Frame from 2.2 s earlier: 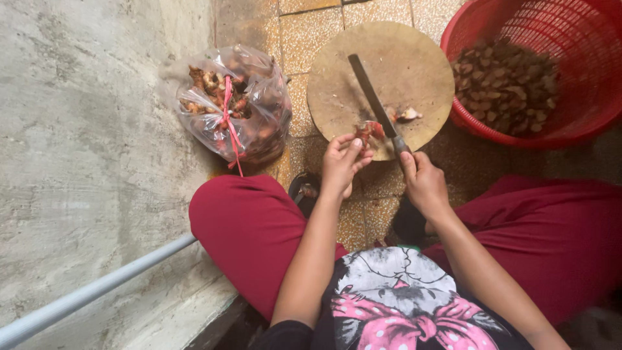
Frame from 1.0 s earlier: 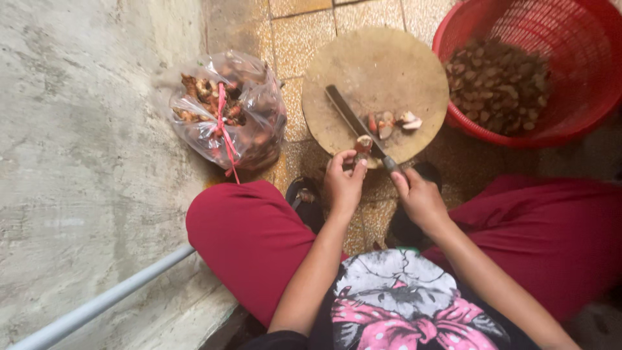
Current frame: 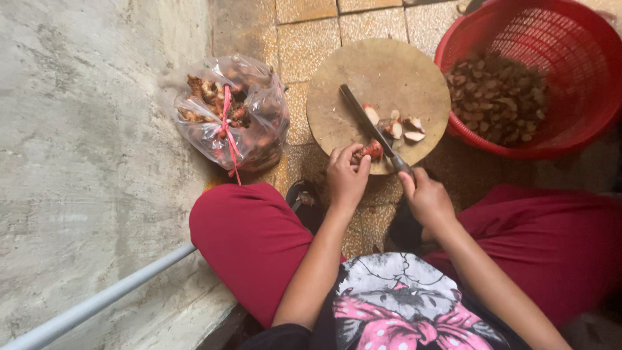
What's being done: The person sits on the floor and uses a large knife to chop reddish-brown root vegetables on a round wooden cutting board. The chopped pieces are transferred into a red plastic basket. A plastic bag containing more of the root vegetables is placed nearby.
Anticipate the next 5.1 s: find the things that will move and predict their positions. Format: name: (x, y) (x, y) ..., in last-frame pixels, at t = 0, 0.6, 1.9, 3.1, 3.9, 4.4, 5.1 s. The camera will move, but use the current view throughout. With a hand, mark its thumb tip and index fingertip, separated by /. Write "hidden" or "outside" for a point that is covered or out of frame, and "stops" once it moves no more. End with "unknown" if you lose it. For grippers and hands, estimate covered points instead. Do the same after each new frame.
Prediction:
left hand: (366, 155)/(360, 145) (369, 158)/(362, 149) (348, 265)/(324, 246) (321, 284)/(304, 272) (315, 298)/(303, 288) (296, 316)/(285, 304) (364, 157)/(359, 147)
right hand: (402, 171)/(409, 172) (398, 174)/(408, 178) (398, 170)/(393, 184) (412, 165)/(406, 179) (413, 164)/(408, 178) (413, 167)/(411, 182) (399, 183)/(407, 181)

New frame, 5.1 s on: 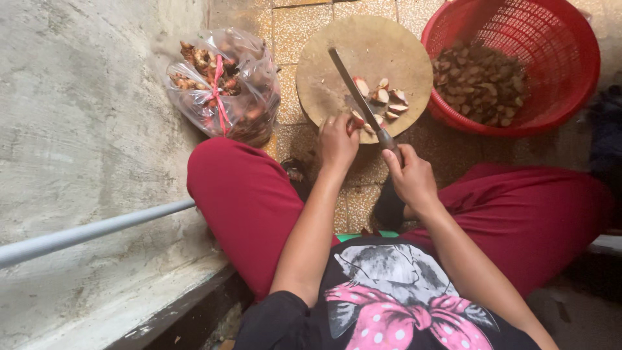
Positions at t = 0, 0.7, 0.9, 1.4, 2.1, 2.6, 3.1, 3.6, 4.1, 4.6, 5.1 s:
large knife with wooden handle: (369, 115) (378, 109) (382, 90) (375, 109) (372, 109) (382, 75) (373, 108) (392, 68) (374, 113) (372, 102) (372, 105)
reddish-brown root: (357, 122) (367, 114) (369, 113) (364, 115) (362, 114) (361, 114) (359, 115) (363, 114) (349, 119) (370, 114) (365, 112)
left hand: (353, 130)/(349, 120) (370, 125)/(365, 117) (367, 126)/(365, 118) (366, 127)/(362, 115) (363, 125)/(359, 114) (359, 125)/(356, 113) (358, 125)/(354, 117) (355, 125)/(356, 118) (351, 127)/(345, 119) (363, 124)/(369, 118) (363, 124)/(360, 111)
right hand: (386, 152)/(395, 152) (397, 138)/(404, 141) (406, 135)/(409, 136) (394, 146)/(399, 156) (388, 140)/(397, 147) (400, 126)/(401, 130) (396, 139)/(384, 158) (393, 133)/(401, 138) (399, 140)/(393, 157) (394, 142)/(403, 143) (394, 138)/(400, 150)

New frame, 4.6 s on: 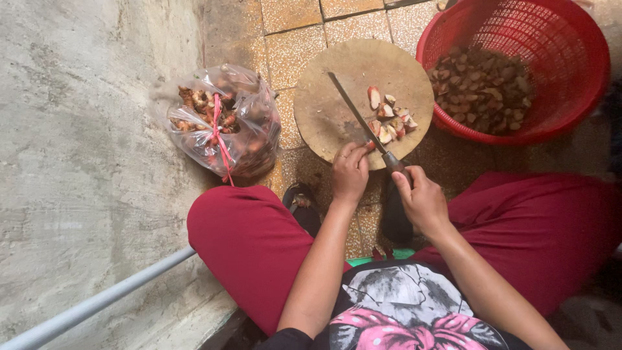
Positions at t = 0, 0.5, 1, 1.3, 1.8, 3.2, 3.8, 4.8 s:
large knife with wooden handle: (369, 132) (370, 133) (385, 120) (378, 130) (392, 103) (368, 121) (371, 115) (368, 124)
reddish-brown root: (368, 147) (363, 143) (364, 145) (369, 141) (363, 140) (362, 143) (368, 130) (368, 130)
left hand: (363, 154)/(369, 148) (363, 154)/(358, 142) (370, 155)/(363, 143) (368, 147)/(368, 142) (361, 147)/(360, 142) (356, 151)/(355, 146) (352, 154)/(329, 135) (366, 160)/(338, 138)
right hand: (396, 173)/(406, 171) (396, 166)/(404, 175) (404, 172)/(409, 165) (402, 176)/(409, 173) (406, 171)/(413, 160) (395, 172)/(403, 165) stops

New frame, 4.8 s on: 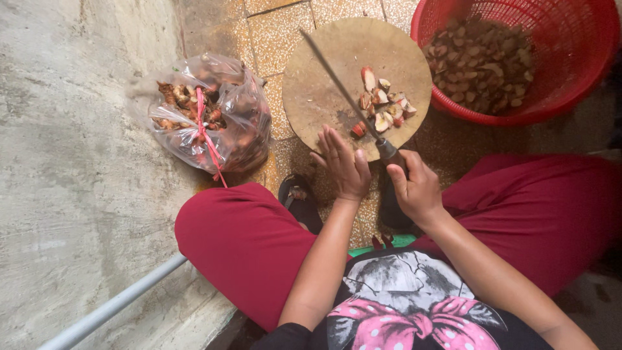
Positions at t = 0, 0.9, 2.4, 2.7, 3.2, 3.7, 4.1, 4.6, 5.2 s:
large knife with wooden handle: (360, 114) (538, 69) (368, 140) (382, 131) (369, 111) (367, 123) (366, 112) (365, 121) (370, 121)
knobby reddish-brown root: hidden hidden (132, 87) (287, 111) (352, 140) (349, 142) (345, 141) (344, 135) (350, 132)
pile of chopped root pieces: (386, 105) (394, 90) hidden hidden hidden hidden hidden hidden hidden
left hand: (359, 151)/(329, 129) (414, 112)/(387, 62) (140, 70)/(144, 84) (278, 113)/(276, 106) (349, 148)/(346, 142) (347, 151)/(342, 145) (341, 140)/(336, 134) (338, 137)/(336, 132) (349, 140)/(342, 130)
right hand: (391, 166)/(397, 155) (560, 140)/(517, 149) (393, 178)/(397, 183) (399, 164)/(401, 178) (402, 157)/(404, 158) (398, 162)/(400, 171) (400, 155)/(404, 153) (397, 153)/(402, 169) (405, 155)/(405, 169)

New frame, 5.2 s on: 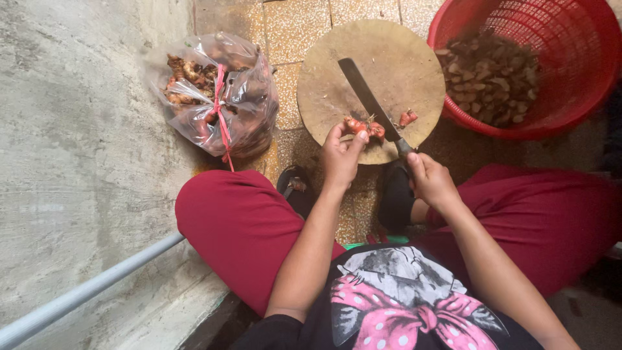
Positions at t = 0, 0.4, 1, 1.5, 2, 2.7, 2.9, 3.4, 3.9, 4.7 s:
large knife with wooden handle: (383, 120) (403, 87) (398, 97) (385, 130) (382, 126) (371, 124) (362, 135) (362, 138) (374, 122) (367, 136)
knobby reddish-brown root: (363, 127) (357, 132) (362, 130) (358, 136) (366, 133) (360, 143) (361, 143) (359, 144) (358, 142) (289, 138)
left hand: (362, 135)/(356, 125) (352, 137)/(347, 131) (359, 134)/(354, 129) (357, 140)/(351, 128) (368, 140)/(365, 122) (362, 147)/(359, 143) (364, 152)/(360, 145) (362, 150)/(357, 147) (360, 150)/(357, 145) (288, 149)/(272, 142)
right hand: (414, 157)/(411, 171) (426, 153)/(426, 148) (427, 152)/(425, 150) (412, 161)/(408, 175) (408, 161)/(417, 163) (403, 173)/(407, 168) (392, 178)/(400, 173) (388, 181)/(399, 173) (397, 179)/(403, 169) (392, 173)/(404, 170)

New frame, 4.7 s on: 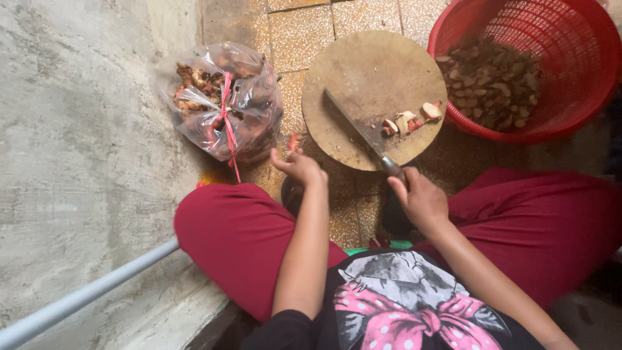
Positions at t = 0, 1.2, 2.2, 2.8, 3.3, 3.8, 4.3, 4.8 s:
large knife with wooden handle: (367, 143) (450, 95) (383, 136) (381, 137) (372, 137) (372, 132) (515, 83) (542, 92)
knobby reddish-brown root: (293, 145) (370, 137) (375, 145) (376, 144) (368, 146) (370, 146) hidden hidden
pile of chopped root pieces: (409, 121) (409, 121) (409, 121) (409, 121) (409, 121) (409, 121) (410, 118) (460, 69)
left hand: (291, 156)/(276, 149) (364, 142)/(353, 134) (367, 148)/(366, 143) (369, 149)/(369, 142) (366, 150)/(368, 146) (367, 149)/(365, 146) (418, 153)/(383, 108) (478, 100)/(452, 60)
right hand: (393, 179)/(405, 176) (426, 169)/(427, 163) (404, 168)/(409, 178) (404, 167)/(409, 177) (400, 170)/(411, 168) (398, 172)/(407, 172) (530, 145)/(497, 156) (556, 154)/(513, 162)

